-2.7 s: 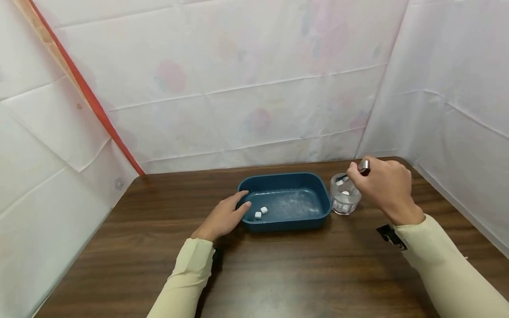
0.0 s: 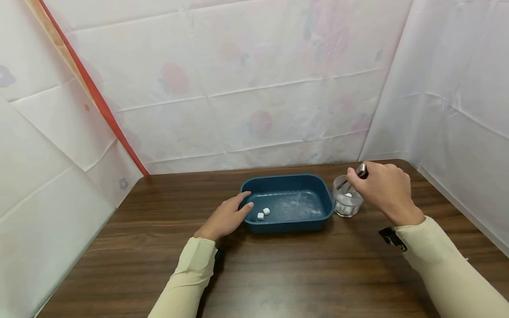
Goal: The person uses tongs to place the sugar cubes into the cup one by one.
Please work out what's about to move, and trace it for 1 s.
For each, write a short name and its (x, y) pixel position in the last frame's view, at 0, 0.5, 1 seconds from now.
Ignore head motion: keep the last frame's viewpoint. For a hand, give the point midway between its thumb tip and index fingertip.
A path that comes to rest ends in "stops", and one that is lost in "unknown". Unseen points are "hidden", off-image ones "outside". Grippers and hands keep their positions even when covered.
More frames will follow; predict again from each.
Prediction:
right hand: (355, 178) (366, 174) unknown

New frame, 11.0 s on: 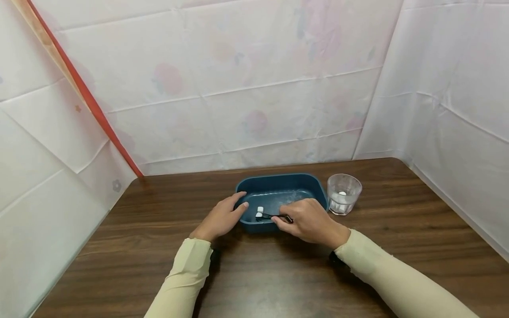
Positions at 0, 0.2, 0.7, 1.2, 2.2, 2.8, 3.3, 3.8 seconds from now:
metal tongs: (274, 216) (274, 215) (274, 215) (275, 215) (277, 211) (279, 210) (286, 205) hidden
white sugar cube: (258, 215) (259, 214) (259, 215) (260, 213) (262, 209) (265, 209) (272, 206) hidden
right hand: (275, 223) (275, 223) (275, 223) (274, 222) (278, 217) (280, 214) (286, 210) unknown

